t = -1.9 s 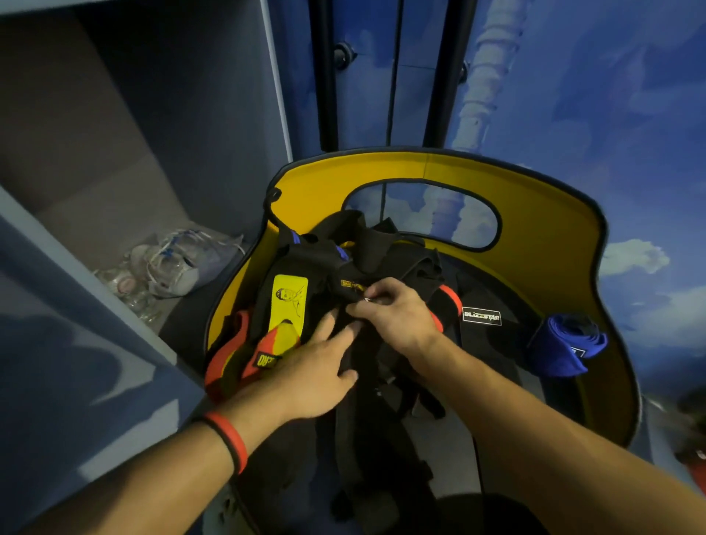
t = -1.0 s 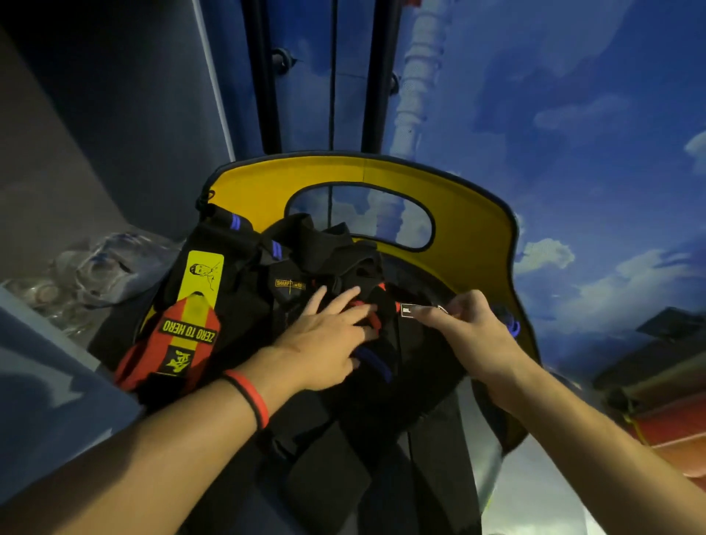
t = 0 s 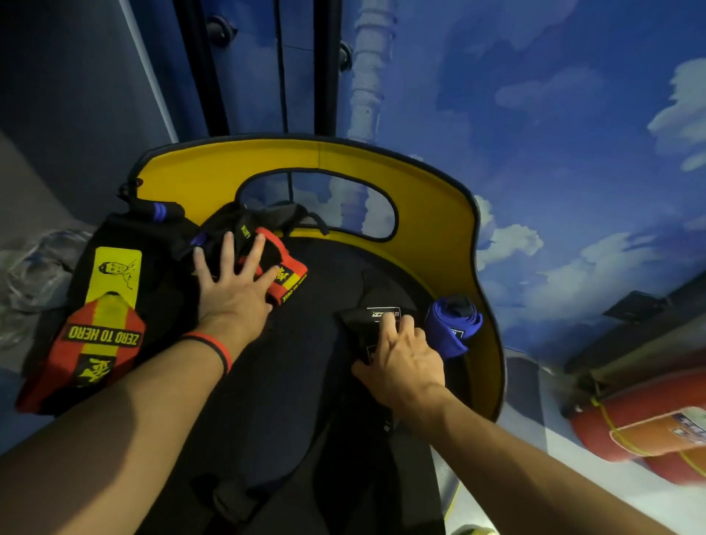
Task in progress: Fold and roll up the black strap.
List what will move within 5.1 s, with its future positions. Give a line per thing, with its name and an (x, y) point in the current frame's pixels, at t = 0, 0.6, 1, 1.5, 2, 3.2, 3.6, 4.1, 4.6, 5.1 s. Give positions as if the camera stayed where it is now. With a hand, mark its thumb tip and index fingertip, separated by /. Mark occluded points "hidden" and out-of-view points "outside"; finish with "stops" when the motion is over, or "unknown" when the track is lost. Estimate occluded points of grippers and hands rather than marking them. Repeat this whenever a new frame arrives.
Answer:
black Blizzstar strap: (386, 425) (368, 438) (363, 455) (363, 442) (379, 420) (383, 393) (373, 391) (382, 388) (409, 367) (404, 363)
black wrap with red stripes: (276, 268) (307, 271) stops
left hand: (275, 302)/(279, 261) (359, 332)/(336, 349) (329, 372)/(335, 345) (340, 358)/(345, 323) (337, 311)/(344, 275) (341, 284)/(347, 255) (334, 283)/(337, 251) (339, 279)/(334, 243) (348, 253)/(355, 243) (366, 273)/(360, 263)
right hand: (351, 360)/(386, 316) (334, 361)/(382, 324) (355, 388)/(370, 352) (380, 360)/(375, 353) (403, 335)/(395, 313) (401, 273)/(399, 248) (391, 300)/(378, 297) (394, 293)/(405, 281) (393, 259)/(389, 257) (393, 259)/(380, 268)

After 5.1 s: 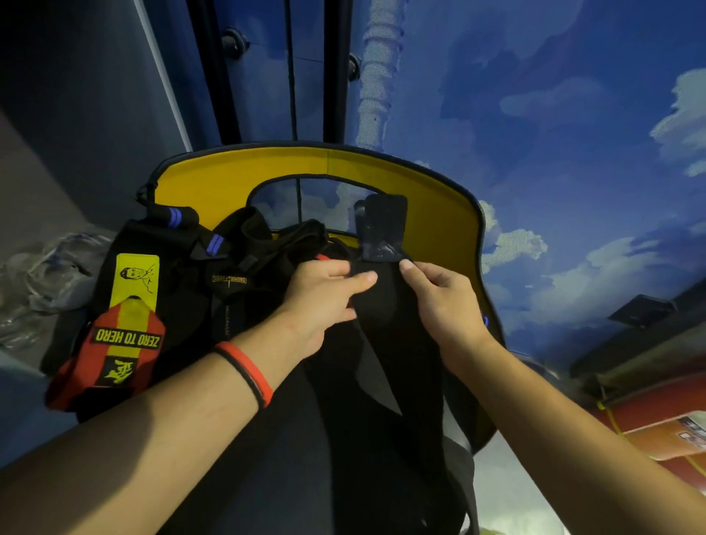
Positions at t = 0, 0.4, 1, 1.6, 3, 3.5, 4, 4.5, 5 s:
black Blizzstar strap: (410, 364) (385, 359) (384, 334) (368, 373) (368, 375) (374, 407) (375, 439) (378, 434) (374, 431)
left hand: (374, 277)/(368, 267) (340, 258)/(341, 252) (323, 210)/(322, 216) (354, 262)/(353, 253) (348, 411)/(356, 379) (354, 493)/(359, 506) outside outside outside
right hand: (400, 263)/(387, 271) (397, 339)/(401, 342) (407, 318)/(408, 304) (383, 354)/(392, 355) (376, 456)/(364, 397) outside outside outside outside

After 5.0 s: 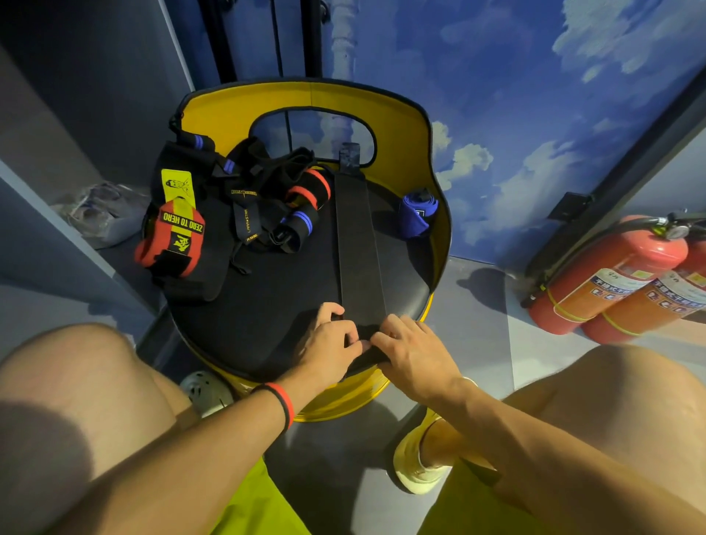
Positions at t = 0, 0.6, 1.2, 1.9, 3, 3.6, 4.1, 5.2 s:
left hand: (366, 338)/(354, 348) (361, 367)/(364, 350) (355, 353)/(356, 347) (354, 331)/(353, 329) (355, 321)/(342, 329) (352, 316)/(347, 317) (348, 309)/(344, 314) (352, 301)/(335, 305)
right hand: (373, 358)/(371, 344) (376, 357)/(377, 353) (378, 349)/(378, 340) (379, 349)/(376, 327) (376, 317)/(377, 326) (366, 321)/(365, 310) (376, 333)/(365, 311) (372, 330)/(369, 301)

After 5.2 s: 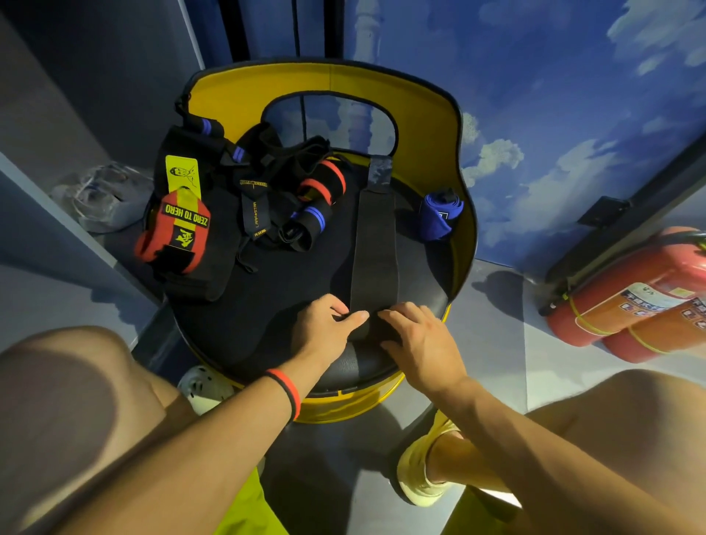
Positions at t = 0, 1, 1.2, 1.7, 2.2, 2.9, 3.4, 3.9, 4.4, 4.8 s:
black Blizzstar strap: (375, 265) (372, 272) (372, 274) (370, 271) (379, 264) (376, 283) (376, 280) (366, 300) stops
left hand: (365, 309)/(346, 312) (359, 302)/(334, 330) (366, 291)/(348, 295) (347, 288)/(351, 269) (368, 276)/(365, 278) (361, 282)/(349, 299) (364, 274)/(351, 296) (364, 302)/(337, 332) (359, 282)/(333, 312) (360, 253)/(353, 245)
right hand: (385, 341)/(382, 310) (378, 347)/(379, 319) (384, 343)/(380, 310) (383, 316)/(379, 291) (383, 294)/(381, 280) (360, 324)/(383, 301) (373, 318)/(383, 288) (371, 331)/(375, 291) (376, 331)/(374, 289) (374, 324)/(369, 285)

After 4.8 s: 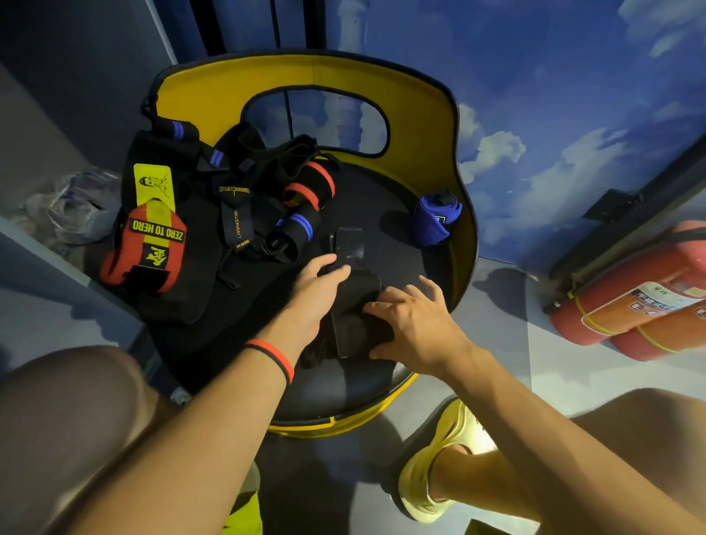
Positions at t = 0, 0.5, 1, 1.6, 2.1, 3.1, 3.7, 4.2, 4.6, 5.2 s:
left hand: (350, 266)/(343, 255) (346, 273)/(332, 247) (323, 300)/(339, 294) (346, 331)/(333, 308) (336, 299)/(333, 306) (354, 335)/(347, 307) (349, 313)/(345, 304) (343, 308)/(346, 289) (348, 338)/(339, 297) (353, 348)/(358, 281)
right hand: (367, 344)/(361, 300) (366, 341)/(363, 302) (362, 333)/(359, 299) (355, 329)/(356, 298) (354, 338)/(358, 293) (358, 311)/(363, 309) (356, 352)/(361, 291) (354, 329)/(360, 299) (351, 327)/(364, 297) (363, 324)/(372, 289)

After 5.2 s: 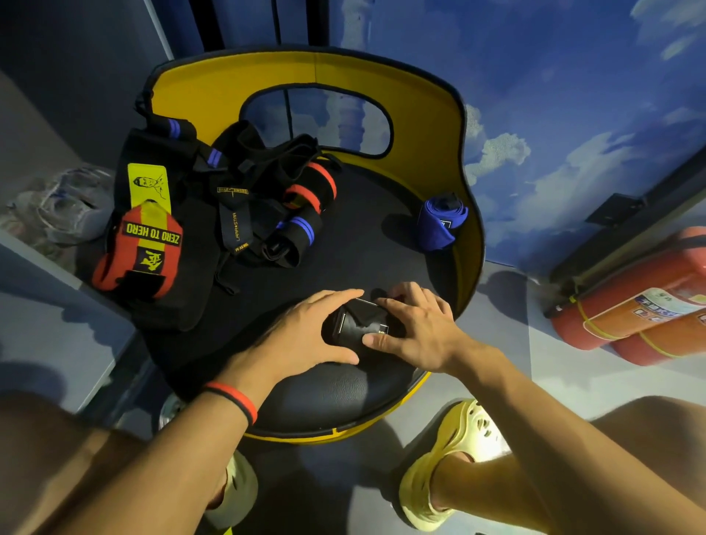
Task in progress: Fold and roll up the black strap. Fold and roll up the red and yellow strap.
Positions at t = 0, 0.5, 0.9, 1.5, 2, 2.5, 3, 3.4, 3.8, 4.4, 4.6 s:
black Blizzstar strap: (361, 327) (362, 321) (358, 304) (349, 298) (353, 304) (348, 300) (344, 305) (348, 303) (415, 263) (447, 258) (446, 255)
left hand: (356, 357)/(362, 288) (363, 357)/(361, 291) (364, 337)/(341, 270) (348, 304)/(346, 262) (350, 312)/(347, 272) (347, 309)/(344, 269) (340, 309)/(329, 289) (355, 298)/(343, 291) (345, 266)/(356, 268) (340, 300)/(330, 286) (337, 303)/(327, 289)
right hand: (367, 333)/(376, 295) (352, 335)/(377, 279) (373, 304)/(377, 277) (363, 296)/(349, 283) (366, 307)/(353, 297) (355, 301)/(350, 286) (354, 304)/(352, 294) (340, 337)/(359, 285) (406, 289)/(414, 223) (452, 284)/(454, 239) (452, 278)/(459, 237)

